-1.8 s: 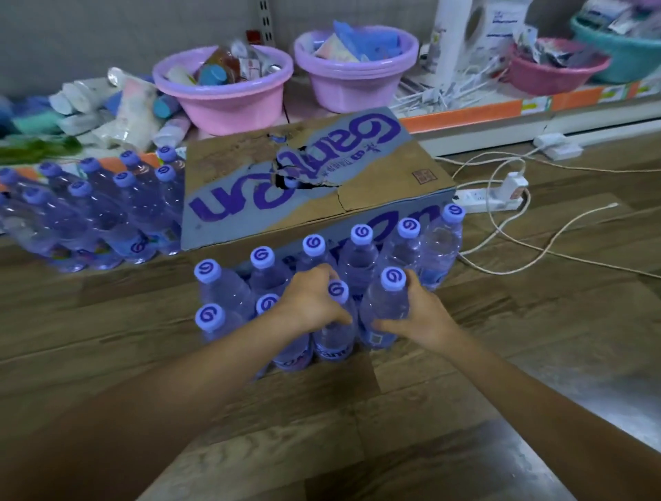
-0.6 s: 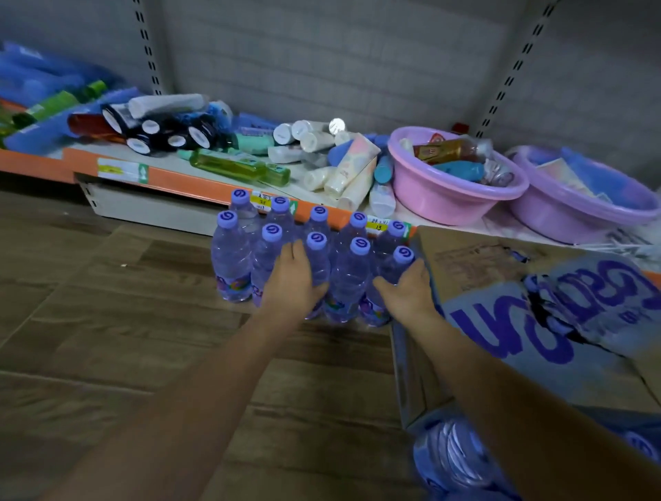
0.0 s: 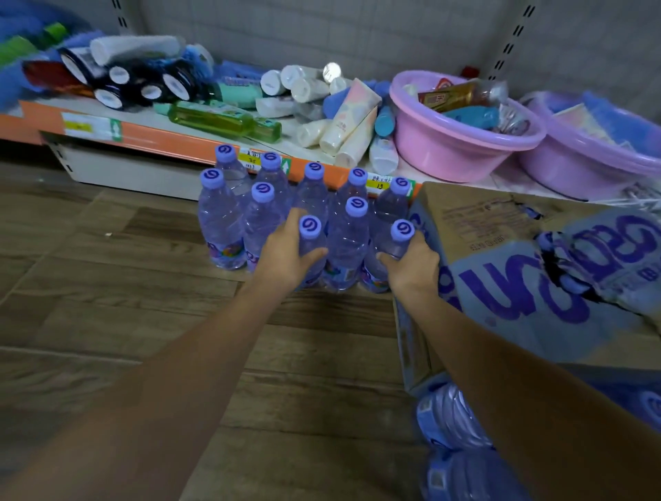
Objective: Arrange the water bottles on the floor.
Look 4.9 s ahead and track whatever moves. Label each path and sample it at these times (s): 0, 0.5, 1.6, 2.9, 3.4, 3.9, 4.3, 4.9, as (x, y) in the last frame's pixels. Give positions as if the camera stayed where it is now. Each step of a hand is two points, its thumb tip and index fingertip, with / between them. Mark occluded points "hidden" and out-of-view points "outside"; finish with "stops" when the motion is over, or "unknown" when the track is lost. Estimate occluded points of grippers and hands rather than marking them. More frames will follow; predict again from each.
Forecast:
clear water bottle with blue cap: (310, 251) (309, 355) outside outside outside stops
clear water bottle with blue cap: (387, 255) (406, 331) outside outside outside stops
left hand: (326, 247)/(308, 219) (333, 355)/(330, 323) outside outside (488, 390)/(485, 331) (292, 339)/(278, 281) (350, 309)/(336, 260) (289, 224)/(253, 199)
right hand: (381, 252)/(401, 239) (397, 322)/(425, 294) outside outside outside/(647, 375) (419, 340)/(421, 297) (406, 322)/(412, 280) (320, 233)/(359, 217)

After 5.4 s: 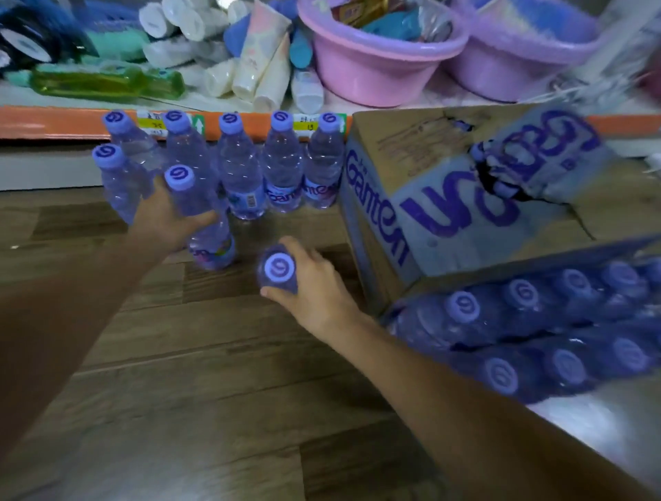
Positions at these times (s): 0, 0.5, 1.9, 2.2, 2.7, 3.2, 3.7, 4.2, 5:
clear water bottle with blue cap: (200, 219) (289, 428) (469, 448) (477, 455) stops
clear water bottle with blue cap: (279, 271) (418, 493) (548, 449) (554, 452) stops
clear water bottle with blue cap: (126, 186) (126, 186) (126, 186) (126, 186) (126, 186) (126, 186) (138, 195) (157, 238) outside
clear water bottle with blue cap: (324, 161) (324, 161) (324, 161) (324, 161) (324, 161) (324, 161) (315, 162) (312, 228) outside
left hand: (221, 214)/(178, 181) (325, 475)/(300, 432) outside/(506, 436) outside/(521, 429) (233, 331)/(199, 284) (147, 220)/(94, 185) (154, 185)/(117, 173) (176, 231)/(131, 218) outside
right hand: (262, 290)/(278, 237) outside/(411, 467) (557, 483)/(544, 405) outside/(558, 398) (422, 310)/(412, 244) (306, 212)/(326, 180) (301, 151)/(331, 132) (299, 222)/(329, 202) outside

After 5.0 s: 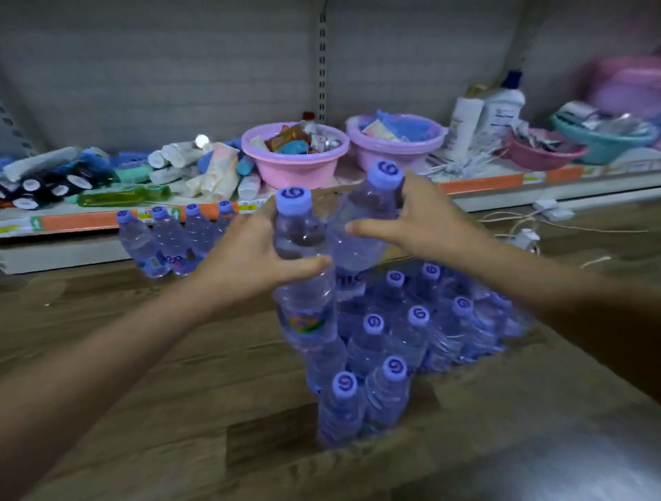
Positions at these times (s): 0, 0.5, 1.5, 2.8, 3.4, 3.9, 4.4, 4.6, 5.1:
clear water bottle with blue cap: (304, 271) (474, 364) (438, 392) stops
clear water bottle with blue cap: (362, 225) (535, 337) (478, 379) stops
clear water bottle with blue cap: (202, 232) (202, 232) (202, 232) (205, 233) (195, 285) (178, 283) (502, 254) (560, 292) (517, 368)
clear water bottle with blue cap: (226, 217) (226, 217) (226, 217) (226, 233) (220, 290) (223, 292) (644, 250) (656, 310) (554, 350)
left hand: (332, 264)/(314, 229) (509, 362)/(483, 330) (432, 340)/(411, 327) (209, 229)/(187, 218) (202, 278)/(177, 266) (198, 277)/(173, 248) (548, 245)/(499, 199) (608, 288)/(555, 257) (531, 369)/(509, 339)
right hand: (343, 228)/(354, 198) (522, 336)/(530, 302) (443, 301)/(455, 286) (215, 224)/(230, 212) (207, 277)/(233, 263) (211, 272)/(218, 262) (624, 216)/(626, 198) (642, 287)/(650, 272) (541, 337)/(554, 323)

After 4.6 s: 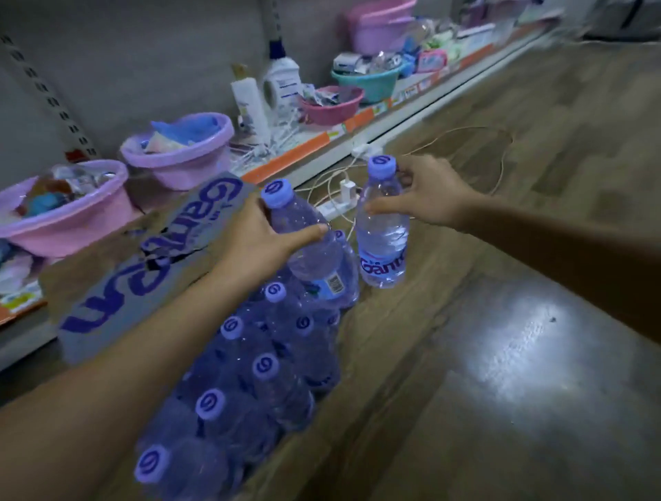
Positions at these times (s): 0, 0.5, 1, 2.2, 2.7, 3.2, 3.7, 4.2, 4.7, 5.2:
clear water bottle with blue cap: (308, 246) (351, 315) (339, 311) hidden hidden hidden (341, 320) stops
clear water bottle with blue cap: (382, 223) (371, 284) (365, 287) hidden hidden hidden (368, 294) stops
clear water bottle with blue cap: hidden hidden hidden outside outside outside outside (276, 464) stops
left hand: (330, 226)/(298, 213) (356, 313)/(329, 296) (355, 306)/(323, 289) outside outside outside outside outside/(210, 496) outside/(216, 497) outside/(207, 492)
right hand: (363, 209)/(373, 191) (355, 279)/(365, 259) (346, 272)/(356, 253) outside outside outside outside (251, 489)/(249, 431) (251, 500)/(247, 432) outside/(247, 443)

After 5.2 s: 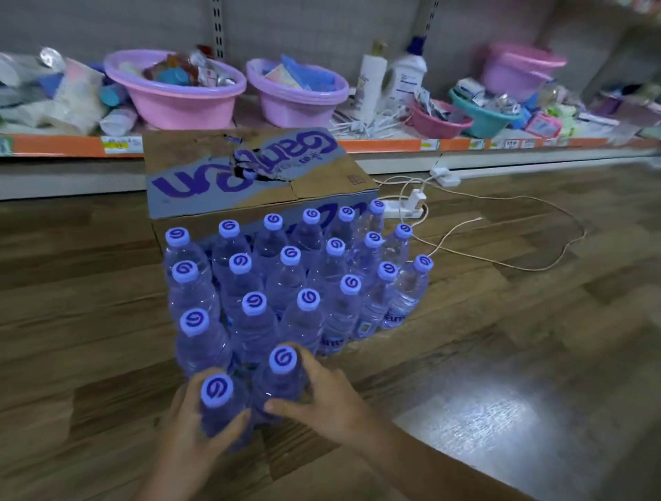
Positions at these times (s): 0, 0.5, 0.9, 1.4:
clear water bottle with blue cap: (279, 384) (284, 384) (287, 388) (287, 397)
left hand: (247, 427)/(226, 367) (265, 417)/(235, 374) (243, 410)/(217, 374) (255, 412)/(199, 385)
right hand: (263, 404)/(271, 349) (269, 402)/(270, 344) (275, 404)/(271, 347) (272, 418)/(286, 346)

